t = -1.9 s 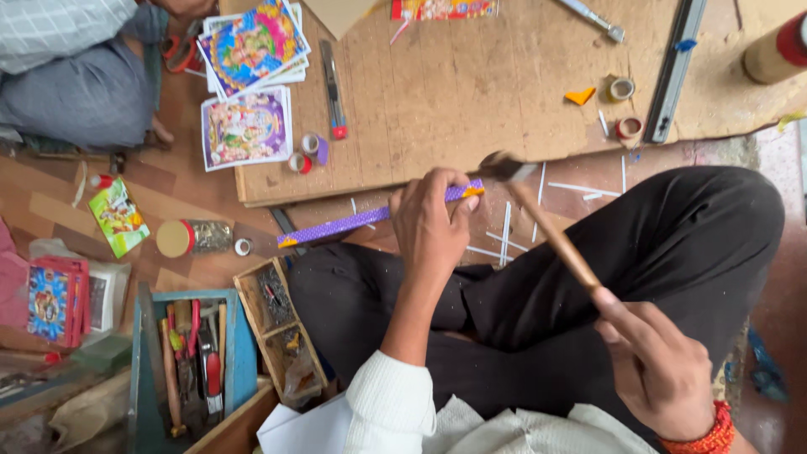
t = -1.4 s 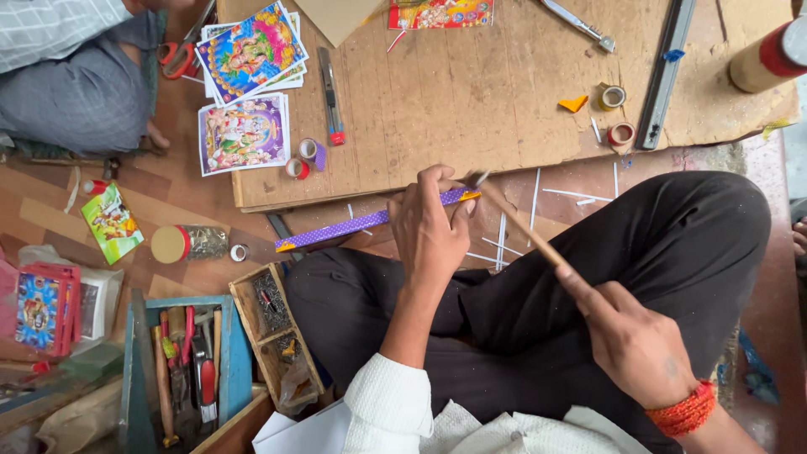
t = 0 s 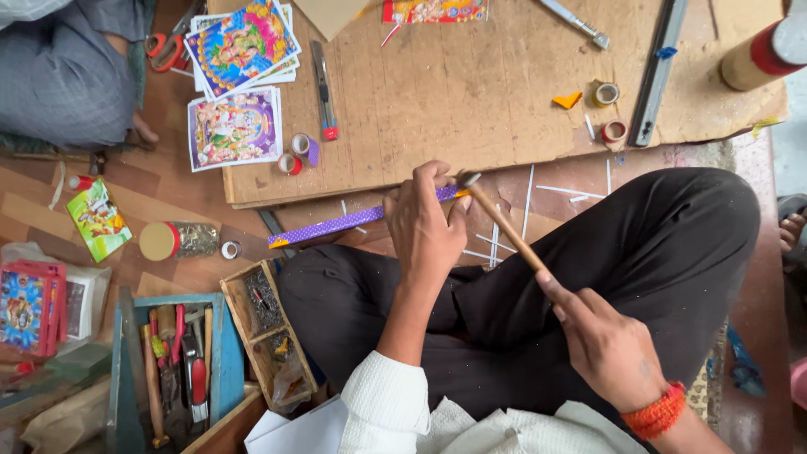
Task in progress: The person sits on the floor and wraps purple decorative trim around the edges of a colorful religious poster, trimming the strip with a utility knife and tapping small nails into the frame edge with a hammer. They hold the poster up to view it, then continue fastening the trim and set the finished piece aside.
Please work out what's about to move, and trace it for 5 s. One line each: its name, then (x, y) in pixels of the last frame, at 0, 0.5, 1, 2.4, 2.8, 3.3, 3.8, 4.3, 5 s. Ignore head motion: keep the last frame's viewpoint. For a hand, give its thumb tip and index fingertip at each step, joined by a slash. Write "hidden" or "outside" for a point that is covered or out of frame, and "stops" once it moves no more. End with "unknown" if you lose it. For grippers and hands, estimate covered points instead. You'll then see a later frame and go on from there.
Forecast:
wooden-handled hammer: (509, 233) (534, 238) (559, 139) (340, 100) (344, 106) (392, 104) (454, 239) (451, 235) (436, 228)
framed religious poster with purple trim: (371, 217) (372, 217) (471, 176) (487, 196) (487, 210) (497, 203) (498, 202) (492, 202) (495, 196)
left hand: (466, 199)/(443, 166) (472, 199)/(458, 183) (377, 175)/(366, 156) (252, 290)/(246, 290) (353, 220)/(352, 216) (399, 200)/(400, 199) (401, 197)/(400, 190) (400, 193)/(397, 186) (411, 197)/(382, 171)
right hand: (563, 319)/(546, 277) (575, 331)/(567, 284) (586, 281)/(574, 236) (417, 198)/(418, 177) (414, 213)/(418, 194) (473, 232)/(472, 166) (570, 340)/(547, 285) (568, 338)/(551, 289) (568, 317)/(544, 271)

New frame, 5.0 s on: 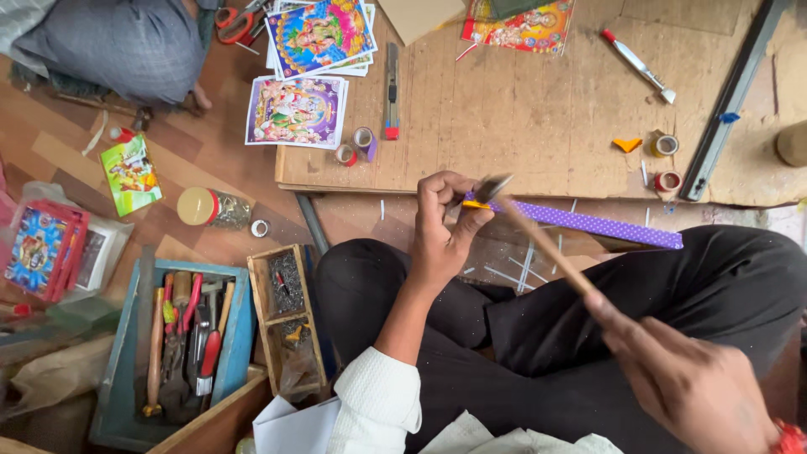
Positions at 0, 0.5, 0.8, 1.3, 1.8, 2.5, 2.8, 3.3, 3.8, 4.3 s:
wooden-handled hammer: (545, 247) (582, 277) (546, 263) (518, 409) (458, 409) stops
framed religious poster with purple trim: (574, 227) (571, 224) (571, 222) (491, 195) (459, 179) (445, 179) (437, 176) (437, 177) (444, 179) (444, 180)
orange plastic corner piece: (627, 145) (627, 145) (627, 145) (627, 145) (592, 143) (520, 138) (511, 137) (516, 142) (523, 150) (531, 160)
left hand: (489, 213)/(462, 183) (489, 213)/(459, 179) (486, 211)/(456, 177) (416, 182)/(405, 162) (375, 165)/(390, 141) (504, 148)/(508, 118) (500, 148)/(506, 119) (490, 160)/(508, 118) (495, 162)/(516, 135) (483, 154)/(510, 106)
right hand: (624, 355)/(611, 307) (618, 352)/(626, 317) (607, 347)/(601, 305) (611, 441)/(580, 410) (646, 159)/(614, 135) (530, 144)/(535, 120) (517, 147)/(521, 131) (515, 160)/(528, 129) (521, 159)/(535, 150) (541, 171)/(547, 153)

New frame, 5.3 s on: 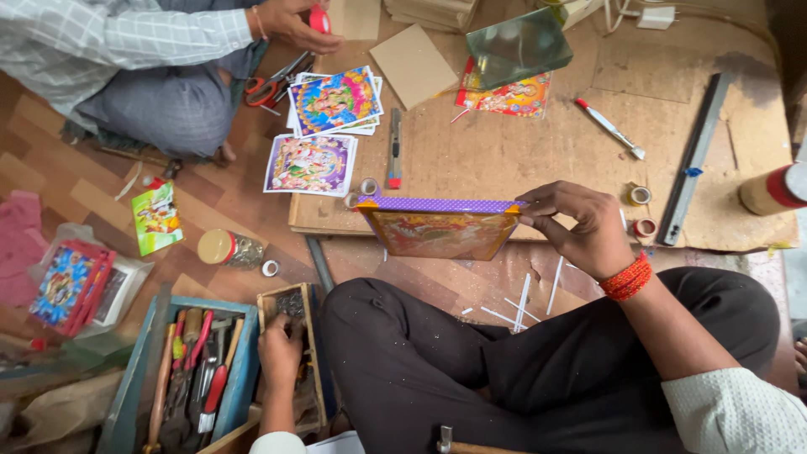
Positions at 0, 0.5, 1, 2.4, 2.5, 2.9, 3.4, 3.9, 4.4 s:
wooden-handled hammer: (482, 448) (482, 448) (482, 448) (609, 277) (592, 268) (594, 258) (588, 269) (594, 274) (580, 268)
orange plastic corner piece: (513, 209) (515, 211) hidden hidden (534, 234) (524, 229) stops
left hand: (302, 313)/(295, 313) (313, 279)/(314, 271) (519, 219)/(515, 214) (515, 233)/(510, 222) (516, 235)/(511, 226) (520, 239)/(505, 201) (522, 238)/(505, 197) (521, 237)/(505, 199) (527, 238)/(515, 215)
right hand: (523, 220)/(529, 209) (527, 218)/(531, 213) (527, 232)/(528, 225) (633, 354)/(624, 311) (627, 362)/(614, 313) (638, 357)/(620, 306) (631, 351)/(619, 313) (617, 341)/(611, 302) (605, 341)/(597, 301)

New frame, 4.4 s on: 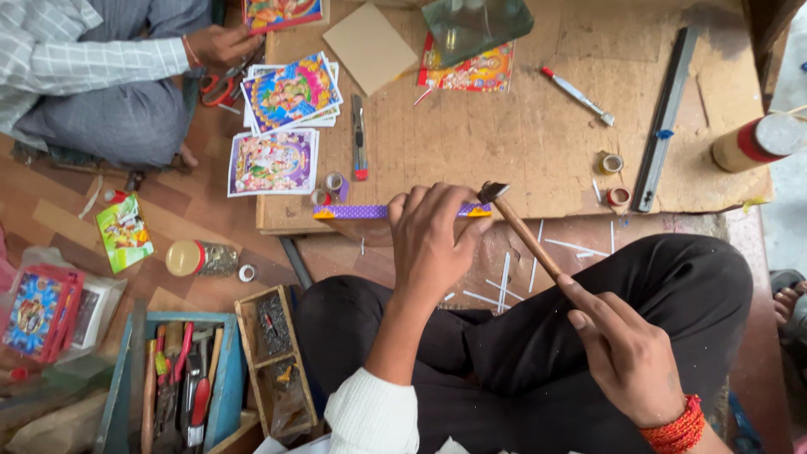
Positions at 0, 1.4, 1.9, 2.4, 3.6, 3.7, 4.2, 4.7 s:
wooden-handled hammer: (536, 250) (458, 250) (464, 259) (452, 246) (394, 187) (393, 186) (399, 186) (418, 184)
framed religious poster with purple trim: (401, 219) (526, 222) (524, 228) stops
orange plastic corner piece: (479, 212) (429, 220) (429, 227) (433, 229) (425, 235) stops
left hand: (489, 220)/(474, 198) (438, 222)/(429, 208) (438, 230)/(431, 216) (443, 233)/(432, 218) (276, 318)/(273, 318) (279, 319)/(273, 321) (349, 268)/(348, 258) (431, 236)/(429, 234)
right hand: (576, 318)/(565, 278) (520, 305)/(509, 269) (528, 315)/(514, 280) (518, 304)/(501, 270) (443, 244)/(435, 235) (444, 246)/(436, 235) (441, 246)/(437, 237) (458, 248)/(444, 220)

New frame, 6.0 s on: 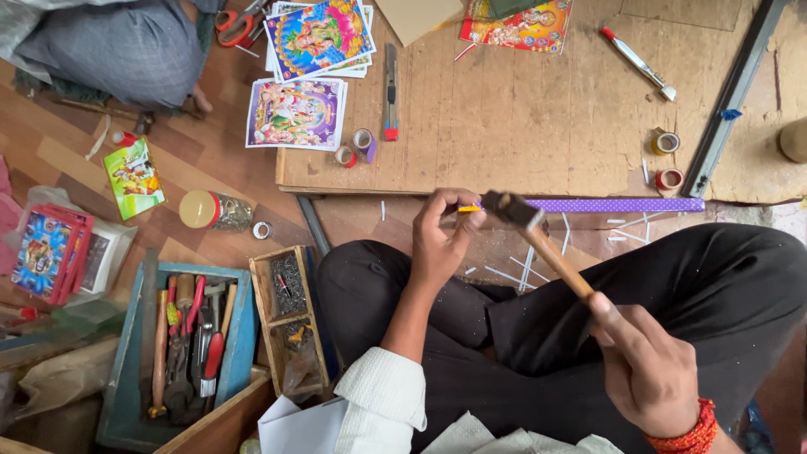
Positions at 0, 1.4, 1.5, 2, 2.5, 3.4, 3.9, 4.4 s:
wooden-handled hammer: (555, 259) (528, 240) (535, 248) (537, 264) (543, 419) (495, 429) stops
framed religious poster with purple trim: (580, 207) (579, 206) (580, 205) (567, 205) (474, 190) (478, 175) stops
orange plastic corner piece: (468, 208) (469, 208) (470, 210) (459, 200) (374, 174) (386, 156) stops
left hand: (483, 209)/(472, 203) (488, 215)/(473, 199) (487, 212)/(472, 198) (474, 205)/(459, 192) (388, 179)/(380, 164) (298, 346)/(291, 340) (318, 381)/(312, 388) (295, 374)/(295, 371)
right hand: (599, 318)/(589, 279) (582, 309)/(565, 265) (582, 308)/(566, 265) (586, 330)/(576, 289) (582, 421)/(564, 395) (563, 271)/(549, 261) (556, 279)/(545, 272) (551, 299)/(540, 286)

